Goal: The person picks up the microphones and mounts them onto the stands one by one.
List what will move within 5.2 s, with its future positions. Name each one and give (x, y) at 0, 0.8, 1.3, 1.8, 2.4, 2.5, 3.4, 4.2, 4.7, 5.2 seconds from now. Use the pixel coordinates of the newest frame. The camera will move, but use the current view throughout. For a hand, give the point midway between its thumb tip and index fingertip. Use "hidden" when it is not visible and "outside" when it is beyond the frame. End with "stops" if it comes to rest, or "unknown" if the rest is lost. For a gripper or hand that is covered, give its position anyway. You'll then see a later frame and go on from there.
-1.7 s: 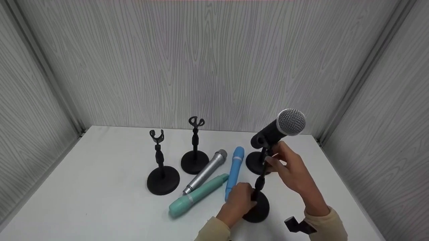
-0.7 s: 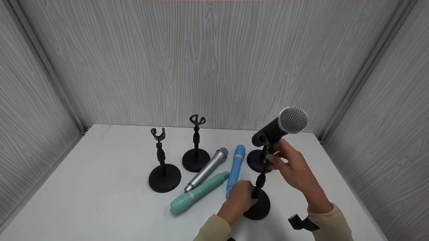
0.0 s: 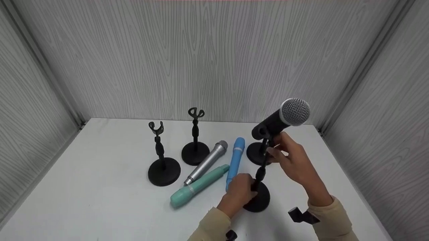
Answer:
left hand: (251, 186) (260, 176) (263, 165) (263, 166) (262, 166) (262, 166) (262, 166) (260, 168) (264, 165) (261, 167)

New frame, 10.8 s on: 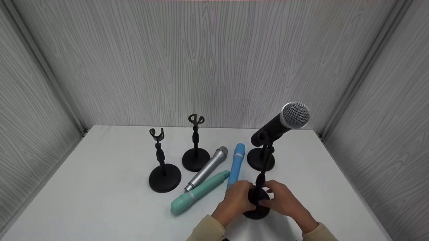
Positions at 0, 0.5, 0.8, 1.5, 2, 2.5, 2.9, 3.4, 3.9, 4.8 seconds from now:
black microphone with silver mesh head: (280, 124) (279, 125) (288, 124) (312, 122) (327, 120) (339, 119) (345, 117) stops
black round-base microphone stand: (261, 180) (260, 180) (267, 180) (285, 176) (298, 173) (307, 171) (312, 169) stops
left hand: (251, 197) (249, 202) (254, 199) (270, 196) (281, 192) (288, 189) (291, 189) (290, 189) (262, 167) (236, 161)
right hand: (256, 190) (255, 198) (259, 197) (278, 188) (289, 185) (297, 184) (301, 183) (301, 183) (291, 190) (273, 183)

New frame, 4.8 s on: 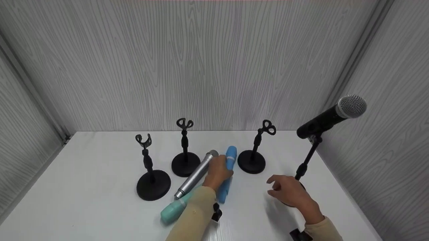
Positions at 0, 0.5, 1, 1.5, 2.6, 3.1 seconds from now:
blue microphone: (227, 173) (231, 171) (229, 176) (224, 186) (220, 187) (218, 186)
left hand: (226, 164) (229, 163) (229, 169) (223, 181) (219, 183) (218, 182)
right hand: (264, 186) (265, 185) (263, 182) (259, 174) (250, 155) (247, 158)

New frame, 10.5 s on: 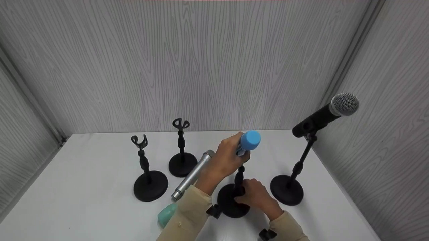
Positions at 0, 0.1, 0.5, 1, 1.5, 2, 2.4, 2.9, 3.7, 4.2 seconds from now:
blue microphone: (245, 145) (245, 146) (244, 148) (244, 147) (243, 149) (244, 153) stops
left hand: (246, 143) (246, 144) (250, 149) (248, 150) (248, 152) (246, 155) (242, 150) (232, 170) (239, 174) (238, 174)

